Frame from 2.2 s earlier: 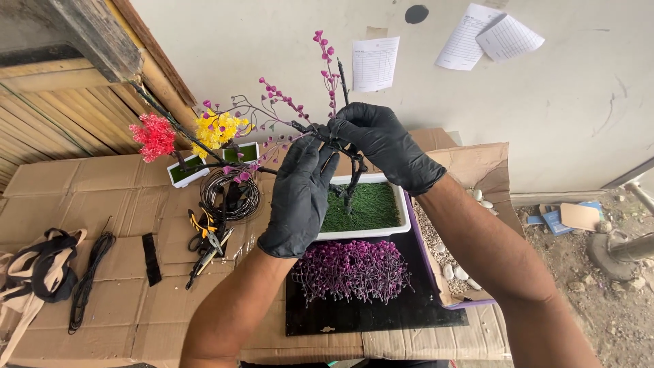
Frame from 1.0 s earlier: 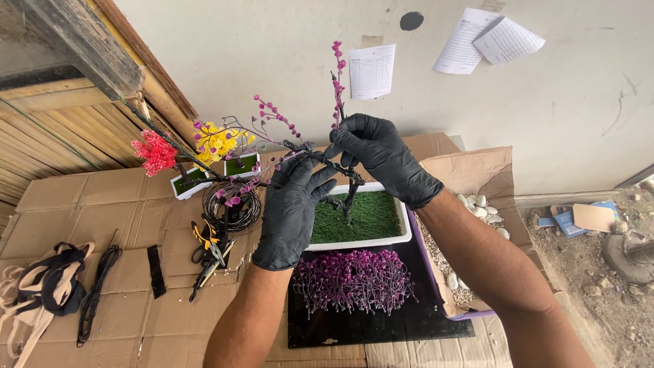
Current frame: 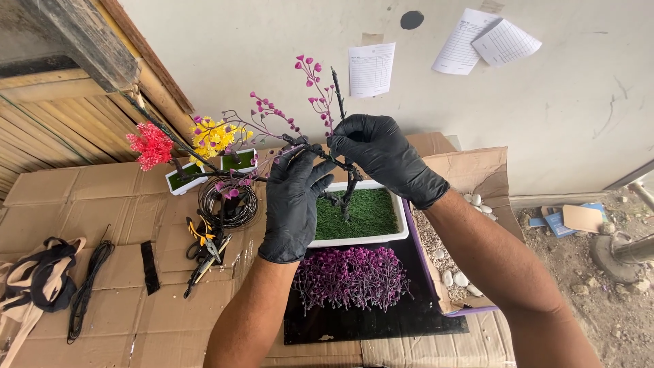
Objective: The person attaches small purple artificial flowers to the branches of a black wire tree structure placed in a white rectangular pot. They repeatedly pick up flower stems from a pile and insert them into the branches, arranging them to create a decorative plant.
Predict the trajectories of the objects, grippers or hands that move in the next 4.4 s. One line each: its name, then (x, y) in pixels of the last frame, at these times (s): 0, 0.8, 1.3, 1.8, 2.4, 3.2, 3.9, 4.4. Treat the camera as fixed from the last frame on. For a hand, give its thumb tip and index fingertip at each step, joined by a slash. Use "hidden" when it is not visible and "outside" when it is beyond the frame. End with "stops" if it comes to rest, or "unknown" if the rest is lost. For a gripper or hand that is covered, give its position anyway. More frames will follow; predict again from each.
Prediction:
purple flower sprig: (319, 94) (310, 98) (308, 108) (305, 108) (308, 107) (304, 107) (301, 112) (303, 114)
left hand: (308, 161)/(305, 144) (323, 162)/(313, 144) (336, 163)/(323, 142) (336, 169)/(324, 144) (332, 167)/(326, 146) (332, 163)/(325, 149) (335, 162)/(320, 147) (334, 165)/(319, 147)

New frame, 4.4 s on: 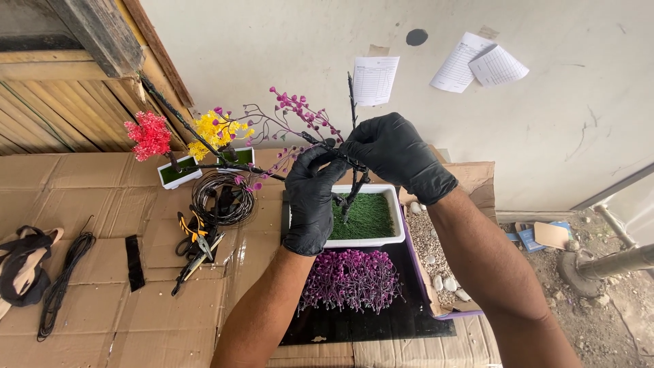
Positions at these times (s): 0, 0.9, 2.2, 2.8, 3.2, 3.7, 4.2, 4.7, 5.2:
left hand: (351, 164)/(336, 146) (350, 161)/(335, 145) (340, 169)/(333, 143) (266, 269)/(252, 246) (295, 291)/(287, 268) (295, 290)/(292, 284) (282, 282)/(281, 270) (317, 289)/(317, 277) (324, 294)/(326, 286)
right hand: (347, 145)/(348, 143) (339, 153)/(341, 149) (343, 149)/(346, 148) (357, 258)/(360, 237) (321, 326)/(313, 309) (300, 315)/(304, 309) (339, 286)/(334, 272) (339, 287)/(335, 282) (325, 312)/(324, 304)

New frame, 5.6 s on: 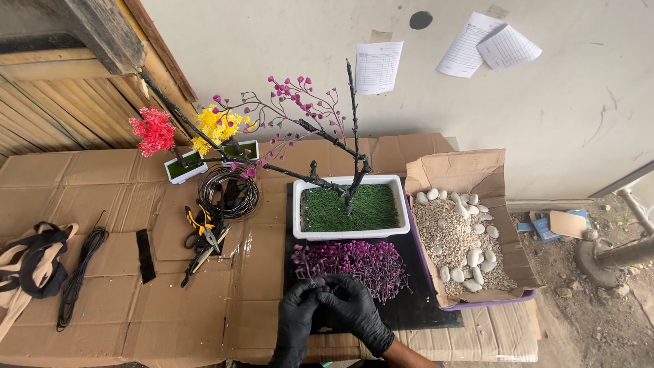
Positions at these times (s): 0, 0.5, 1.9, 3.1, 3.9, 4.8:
purple flower sprig: (307, 265) (311, 259) (301, 206) (261, 175) (339, 175) (269, 171)
left hand: (324, 291)/(323, 281) (330, 287)/(330, 273) (344, 226)/(340, 215) (314, 167)/(306, 158) (354, 187)/(336, 179) (332, 163)/(320, 150)
right hand: (320, 294)/(322, 280) (327, 277)/(328, 271) (350, 224)/(352, 220) (347, 157)/(351, 137) (367, 179)/(369, 173) (350, 160)/(359, 138)

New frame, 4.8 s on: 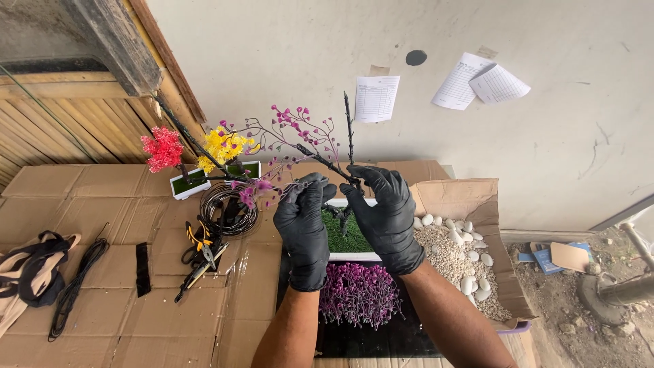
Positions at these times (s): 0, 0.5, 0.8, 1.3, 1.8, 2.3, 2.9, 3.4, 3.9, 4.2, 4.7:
purple flower sprig: (268, 190) (269, 175) (269, 175) (270, 175) (269, 174) (271, 172) (272, 175) (271, 177) (270, 176) (270, 176) (267, 182)
left hand: (327, 186)/(316, 173) (325, 173)/(317, 167) (323, 171)/(315, 165) (325, 174)/(320, 166) (328, 170)/(319, 164) (324, 171)/(321, 164) (323, 171)/(320, 166) (323, 174)/(321, 167) stops

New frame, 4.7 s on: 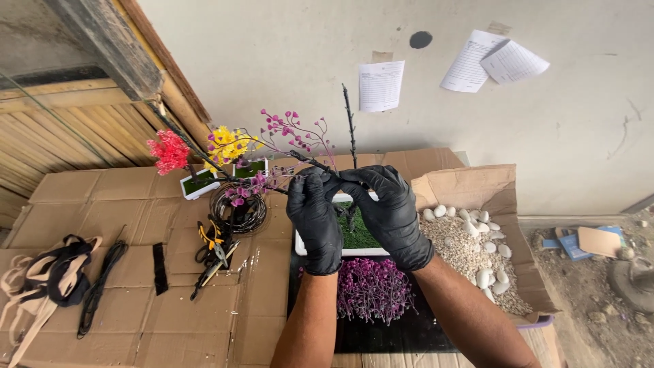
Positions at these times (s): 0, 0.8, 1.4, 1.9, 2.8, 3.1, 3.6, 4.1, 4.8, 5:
purple flower sprig: (267, 182) (266, 181) (269, 186) (275, 189) (275, 195) (278, 194) (278, 186) stops
left hand: (317, 174)/(312, 168) (321, 171)/(315, 164) (327, 178)/(327, 174) (331, 178)/(302, 170) (314, 178)/(297, 165) (315, 180)/(294, 167) (276, 247)/(257, 226) (294, 327)/(284, 324) (309, 284)/(300, 270) (303, 284)/(299, 277)
right hand: (343, 181)/(345, 171) (344, 180)/(346, 171) (340, 183)/(345, 174) (338, 187)/(346, 171) (316, 171)/(325, 172) (318, 171)/(317, 170) (356, 274)/(361, 269) (350, 365)/(351, 332) (320, 323)/(331, 315) (336, 308)/(328, 310)

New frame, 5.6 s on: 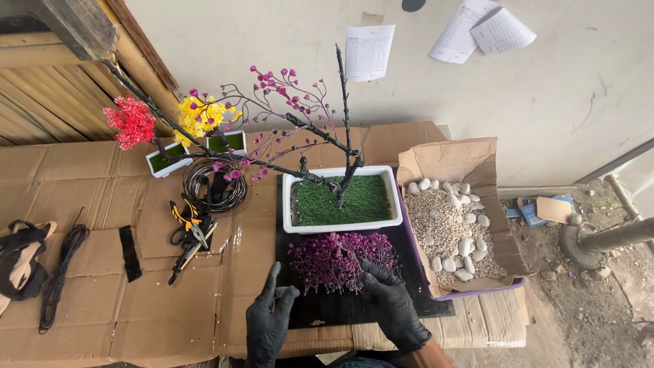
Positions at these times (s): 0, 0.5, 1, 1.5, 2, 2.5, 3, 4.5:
purple flower sprig: (345, 256) (343, 267) (342, 256) (346, 265) (351, 262) (388, 207) (409, 142) (330, 138)
left hand: (293, 289)/(273, 263) (346, 307)/(344, 292) (353, 274)/(351, 270) (323, 307)/(311, 275) (319, 335)/(315, 303) (338, 281)/(323, 238) (352, 206)/(344, 179) (368, 162)/(359, 149)
right hand: (363, 278)/(360, 261) (359, 281)/(362, 279) (349, 283)/(349, 280) (352, 290)/(356, 285) (358, 286)/(363, 278) (390, 244)/(394, 237) (391, 179)/(397, 178) (355, 139)/(356, 144)

